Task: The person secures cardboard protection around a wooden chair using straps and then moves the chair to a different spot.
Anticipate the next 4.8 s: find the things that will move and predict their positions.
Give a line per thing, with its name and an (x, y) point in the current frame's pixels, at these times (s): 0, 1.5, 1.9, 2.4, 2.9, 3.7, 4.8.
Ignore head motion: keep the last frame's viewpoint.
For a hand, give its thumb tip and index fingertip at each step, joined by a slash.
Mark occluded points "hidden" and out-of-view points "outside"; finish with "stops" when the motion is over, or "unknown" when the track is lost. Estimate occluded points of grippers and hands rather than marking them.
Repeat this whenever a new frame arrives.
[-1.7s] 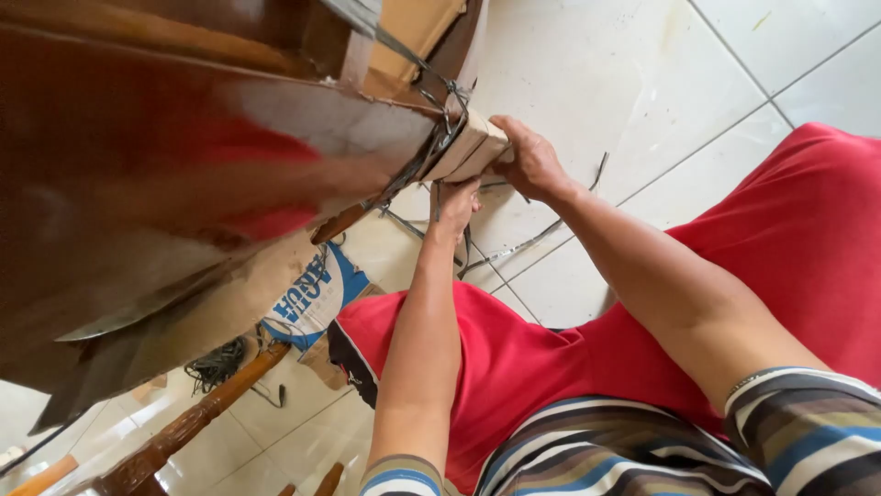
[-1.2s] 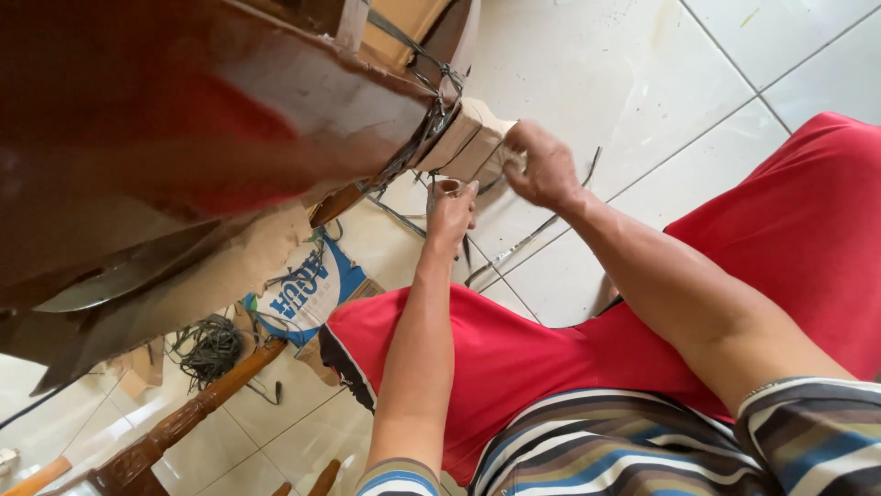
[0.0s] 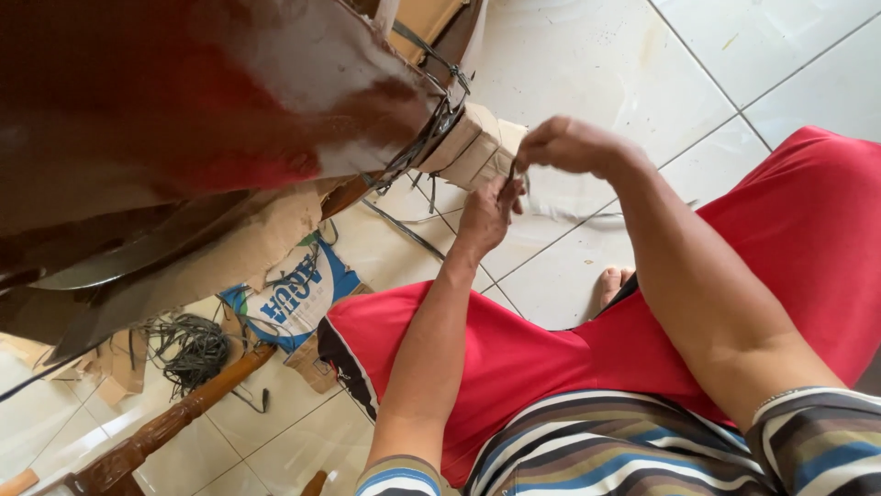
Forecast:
thin black plastic strap: (513, 171) (489, 173) (493, 184) (500, 163) (490, 169) stops
left hand: (521, 182)/(525, 199) (458, 193)/(467, 210) (484, 185)/(492, 191) (471, 176)/(478, 181) (473, 171)/(479, 173) (488, 175)/(495, 200) (480, 191)/(494, 196)
right hand: (523, 157)/(519, 170) (509, 139)/(503, 146) (502, 183)/(502, 183) (507, 168)/(500, 175) (478, 200)/(473, 174) (505, 209)/(496, 214) (480, 184)/(500, 177)

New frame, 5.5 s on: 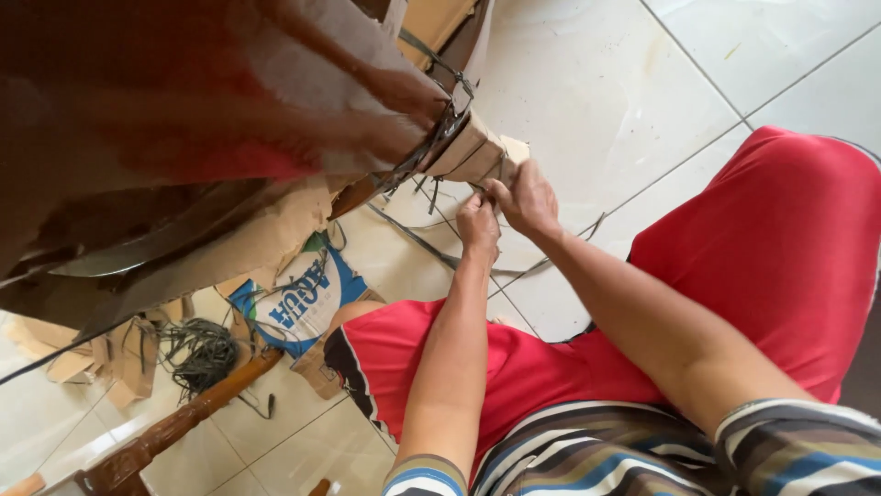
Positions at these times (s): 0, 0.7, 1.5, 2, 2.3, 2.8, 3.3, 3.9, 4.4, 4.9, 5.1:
left hand: (488, 193)/(500, 192) (494, 198)/(503, 202) (486, 196)/(486, 187) (485, 202)/(493, 197) (493, 171)/(492, 190) (487, 178)/(491, 180) (485, 187)/(495, 193) (480, 196)/(480, 203) (471, 194)/(480, 196) (477, 188)/(478, 197) (484, 189)/(489, 201)
right hand: (487, 184)/(513, 183) (480, 184)/(481, 197) (489, 202)/(490, 203) (491, 196)/(492, 203) (487, 190)/(484, 203) (482, 199)/(481, 212) (498, 188)/(504, 192) (489, 215)/(497, 212) (493, 209)/(506, 206) (497, 208)/(502, 202) (489, 193)/(496, 194)

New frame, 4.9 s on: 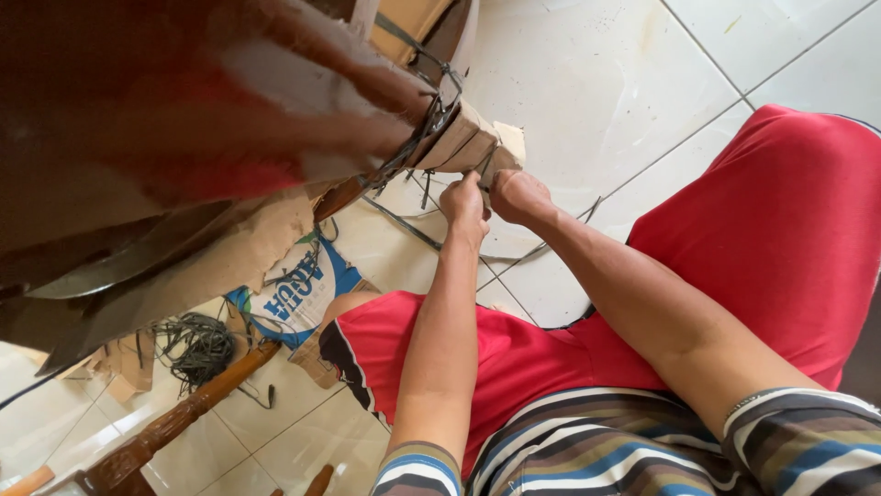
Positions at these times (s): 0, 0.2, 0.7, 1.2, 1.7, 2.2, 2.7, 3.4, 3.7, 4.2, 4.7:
thin black plastic strap: (485, 168) (487, 174) (480, 169) (480, 173) (486, 167) (475, 176) (469, 182) stops
left hand: (477, 177)/(479, 186) (485, 178)/(490, 189) (480, 179)/(481, 178) (473, 178)/(482, 180) (466, 175)/(464, 172) (457, 178)/(461, 180) (465, 174)/(468, 181) (456, 183)/(454, 184) (462, 188)/(463, 182) (475, 195)/(471, 185) (465, 188)/(466, 190)
right hand: (498, 196)/(503, 189) (489, 181)/(496, 181) (480, 167)/(482, 165) (490, 155)/(481, 164) (506, 158)/(502, 166) (488, 172)/(484, 186) (484, 172)/(482, 183) (483, 174)/(474, 179) (475, 194)/(469, 193) (476, 202)/(466, 184) (472, 192)/(468, 185)

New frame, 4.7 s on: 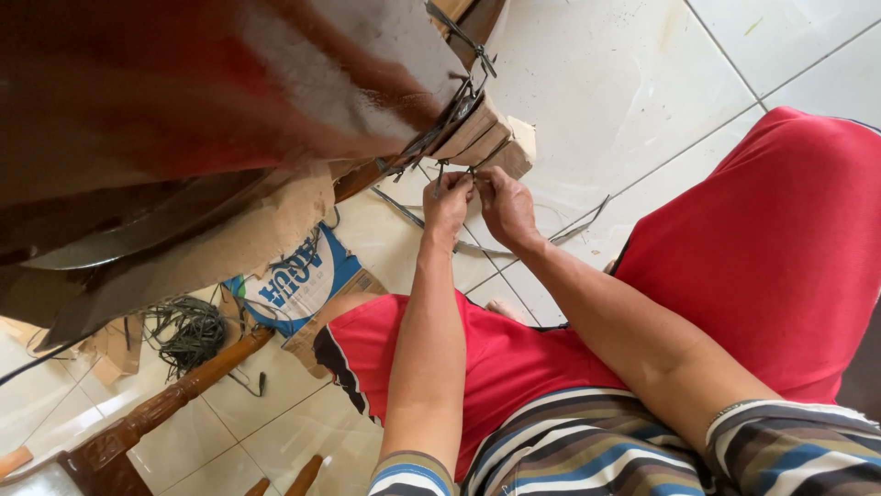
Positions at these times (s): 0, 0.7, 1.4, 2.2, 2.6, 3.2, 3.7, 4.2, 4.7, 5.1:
left hand: (469, 178)/(470, 180) (476, 179)/(476, 180) (477, 178)/(475, 180) (456, 164)/(450, 165) (438, 162)/(462, 171) (472, 178)/(469, 181) (471, 179)/(452, 172) (468, 178)/(452, 171) stops

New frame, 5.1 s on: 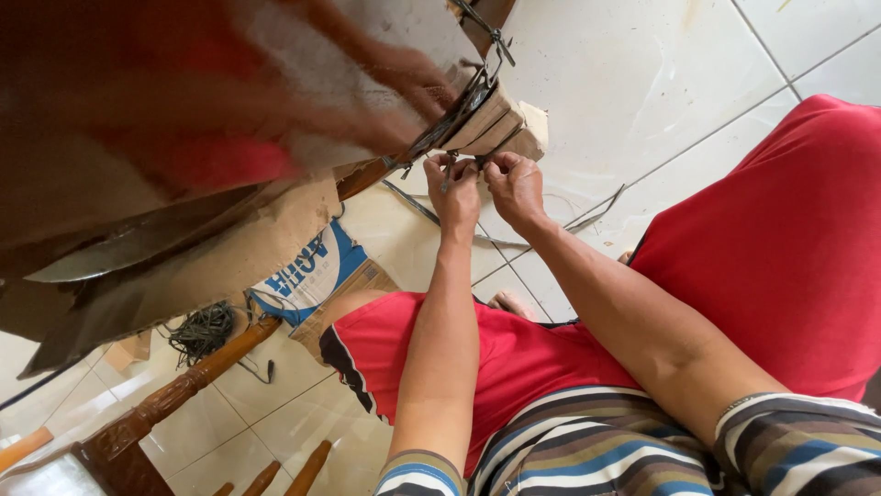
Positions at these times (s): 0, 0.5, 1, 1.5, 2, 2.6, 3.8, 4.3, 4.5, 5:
left hand: (470, 165)/(452, 159) (473, 164)/(455, 160) (473, 165)/(458, 161) (475, 165)/(457, 164) (471, 166)/(451, 166) (468, 177)/(455, 176) (490, 175)/(490, 188) (488, 180)/(490, 193) (489, 181)/(490, 193) (504, 185)/(502, 181)

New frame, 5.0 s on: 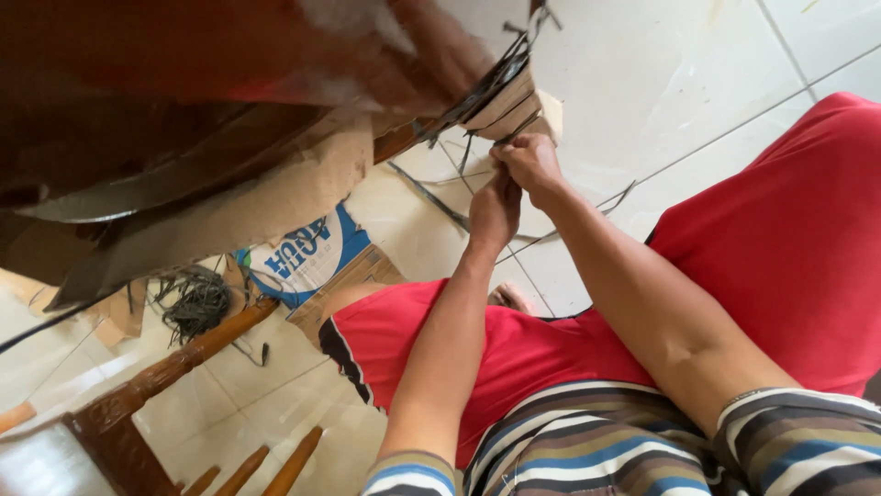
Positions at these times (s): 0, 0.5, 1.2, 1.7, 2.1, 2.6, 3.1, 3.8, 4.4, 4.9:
frayed grey strap piece: (551, 236) (551, 236) (551, 236) (551, 236) (551, 236) (553, 242) (574, 250) stops
left hand: (518, 177)/(515, 174) (518, 133)/(483, 116) (491, 163)/(466, 140) (477, 208)/(468, 183) (348, 245)/(351, 227) (383, 233)/(379, 220) (371, 228)/(368, 217) (401, 216)/(386, 209) (385, 246)/(363, 238) (439, 427)/(431, 375)
right hand: (498, 151)/(498, 156) (535, 138)/(555, 86) (684, 17)/outside (729, 60)/(716, 38) (604, 173)/(597, 160) (607, 236)/(602, 228) (667, 79)/(657, 56) (780, 92)/(790, 74) (742, 76)/(752, 64) (759, 336)/(748, 319)

